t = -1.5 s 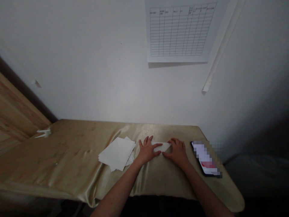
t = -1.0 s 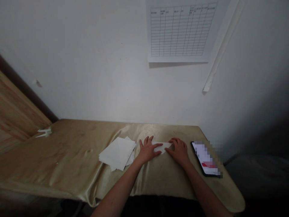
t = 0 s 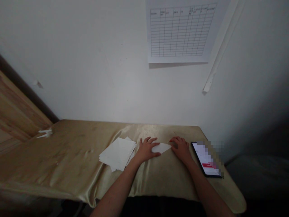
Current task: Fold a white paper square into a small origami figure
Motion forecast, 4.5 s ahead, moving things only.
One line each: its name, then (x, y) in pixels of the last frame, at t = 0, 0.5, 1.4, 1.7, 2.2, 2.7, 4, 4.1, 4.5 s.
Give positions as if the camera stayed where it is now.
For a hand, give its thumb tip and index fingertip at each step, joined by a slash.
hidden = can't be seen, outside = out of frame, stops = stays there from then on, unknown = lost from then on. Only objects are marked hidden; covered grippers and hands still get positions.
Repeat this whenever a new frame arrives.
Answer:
left hand: (160, 156)/(160, 144) (159, 157)/(160, 146) (154, 142)/(154, 143) (154, 147)/(152, 146) (156, 149)/(163, 145) (161, 153)/(163, 146) (156, 148)/(157, 141) stops
right hand: (174, 146)/(170, 142) (168, 151)/(166, 146) (171, 144)/(169, 142) (171, 146)/(168, 144) (170, 148)/(168, 144) (169, 147)/(167, 142) (166, 152)/(164, 147) (165, 151)/(164, 149) (168, 149)/(165, 148)

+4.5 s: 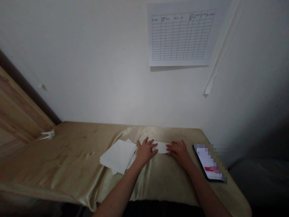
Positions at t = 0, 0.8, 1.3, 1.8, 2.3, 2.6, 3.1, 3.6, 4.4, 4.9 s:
left hand: (157, 151)/(158, 145) (163, 158)/(163, 148) (163, 156)/(162, 149) (164, 156)/(162, 149) stops
right hand: (169, 152)/(166, 150) (170, 147)/(170, 148) (169, 146)/(168, 147) (169, 146)/(169, 147) (169, 146)/(169, 147) (169, 145)/(169, 147) (169, 145)/(169, 146) (168, 150)/(169, 145) (173, 147)/(174, 142) (176, 144)/(175, 141)

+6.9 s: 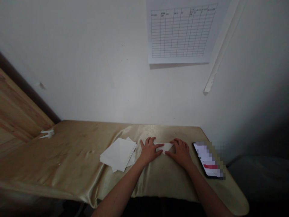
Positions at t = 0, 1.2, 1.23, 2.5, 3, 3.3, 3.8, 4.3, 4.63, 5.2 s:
left hand: (162, 152)/(163, 144) (162, 152)/(164, 145) (162, 152)/(164, 145) (160, 152)/(159, 144) (157, 149)/(154, 142) (161, 153)/(161, 145) (163, 155)/(161, 147) (161, 152)/(156, 144) (159, 149)/(155, 142) (156, 144)/(155, 144)
right hand: (167, 152)/(171, 143) (176, 142)/(174, 142) (176, 142)/(174, 142) (169, 149)/(167, 146) stops

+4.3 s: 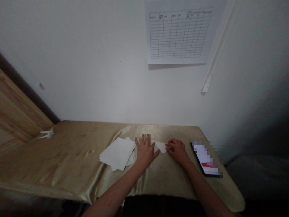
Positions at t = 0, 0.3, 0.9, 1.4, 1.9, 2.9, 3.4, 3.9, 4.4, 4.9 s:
folded white paper: (161, 146) (161, 147) (161, 147) (161, 146) (161, 147) (161, 147) (163, 149) (164, 138) (165, 142) (164, 144)
left hand: (160, 151)/(155, 143) (158, 148)/(154, 142) (155, 143)/(154, 144) (160, 151)/(154, 144) (162, 154)/(153, 142) (162, 156)/(158, 142) (161, 155)/(160, 144) (161, 149)/(163, 144) (164, 149)/(165, 143) (165, 150)/(164, 145)
right hand: (167, 148)/(166, 146) (167, 148)/(166, 146) (167, 148)/(166, 146) (167, 148)/(166, 146) (167, 149)/(166, 146) (168, 149)/(166, 143) (168, 148)/(166, 145) (170, 142)/(171, 142) (167, 144)/(166, 144) (166, 146)/(166, 144)

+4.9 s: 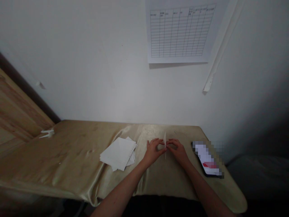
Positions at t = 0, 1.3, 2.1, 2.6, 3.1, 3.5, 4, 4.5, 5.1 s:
folded white paper: (165, 144) (164, 145) (163, 149) stops
left hand: (166, 149)/(165, 145) (163, 150)/(163, 141) (160, 151)/(163, 144) (158, 153)/(161, 147) (163, 152)/(163, 145) (163, 153)/(163, 146) unknown
right hand: (167, 146)/(167, 144) (167, 146)/(167, 141) (171, 149)/(165, 140) (172, 154)/(162, 149) (170, 153)/(163, 152) (171, 150)/(165, 149) (169, 150)/(165, 148) (169, 150)/(165, 147) (168, 150)/(163, 144)

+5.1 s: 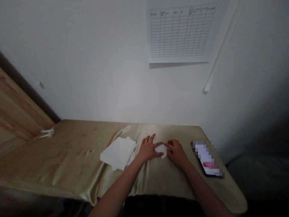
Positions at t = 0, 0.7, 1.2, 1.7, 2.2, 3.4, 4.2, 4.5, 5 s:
left hand: (163, 155)/(163, 143) (163, 155)/(162, 143) (163, 155)/(162, 143) (163, 155)/(162, 142) (163, 155)/(162, 143) (162, 155)/(158, 149) (162, 154)/(158, 142) (163, 155)/(162, 144) (163, 155)/(162, 143)
right hand: (168, 150)/(163, 144) (169, 150)/(166, 147) (170, 149)/(172, 152) (166, 151)/(169, 146) (169, 146)/(168, 144) (169, 148)/(164, 143) stops

